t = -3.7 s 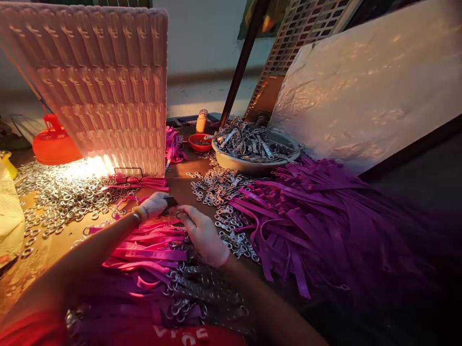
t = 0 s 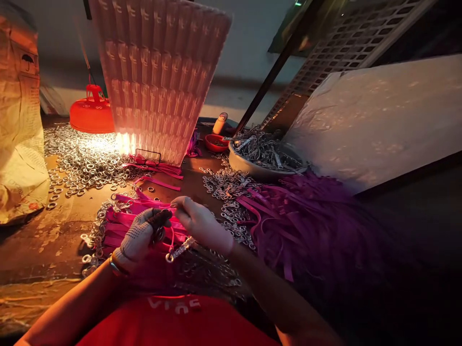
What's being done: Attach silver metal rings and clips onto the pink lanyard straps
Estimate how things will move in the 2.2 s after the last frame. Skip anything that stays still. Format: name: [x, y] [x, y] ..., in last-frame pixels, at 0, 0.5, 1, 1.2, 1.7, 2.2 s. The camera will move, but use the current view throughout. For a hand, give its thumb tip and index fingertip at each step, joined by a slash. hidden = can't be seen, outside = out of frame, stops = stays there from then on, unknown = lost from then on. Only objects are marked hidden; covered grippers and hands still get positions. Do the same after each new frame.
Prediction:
handful of silver metal rings: [157, 231] [167, 205] [172, 190] [174, 185] [165, 203] [166, 216]
right hand: [176, 211]/[172, 207] [174, 224]/[182, 228] [198, 194]/[192, 194] [195, 189]/[190, 189] [179, 200]/[175, 199] [176, 212]/[174, 199]

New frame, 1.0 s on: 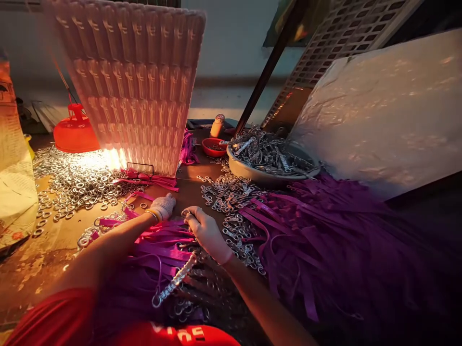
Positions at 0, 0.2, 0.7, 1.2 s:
handful of silver metal rings: [163, 208] [166, 202] [150, 228] [152, 244]
right hand: [188, 214]/[183, 213] [185, 208]/[181, 207] [166, 223]/[164, 221] [162, 238]/[161, 221]

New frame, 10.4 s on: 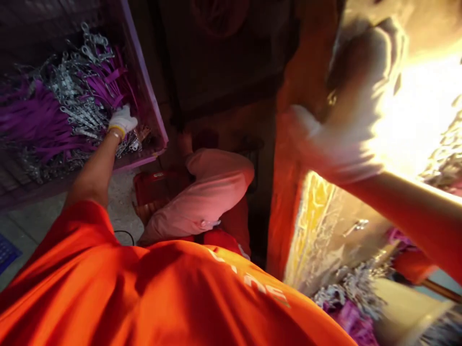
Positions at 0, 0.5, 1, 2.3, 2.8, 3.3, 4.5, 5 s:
bundle of pink straps with silver rings: [101, 96] [135, 126] hidden hidden hidden hidden hidden hidden
heap of plain pink straps: hidden [345, 343] [345, 343] [345, 343] [338, 320] [361, 345] [364, 339] [364, 339]
left hand: [137, 116]/[127, 117] [202, 212]/[204, 198] unknown

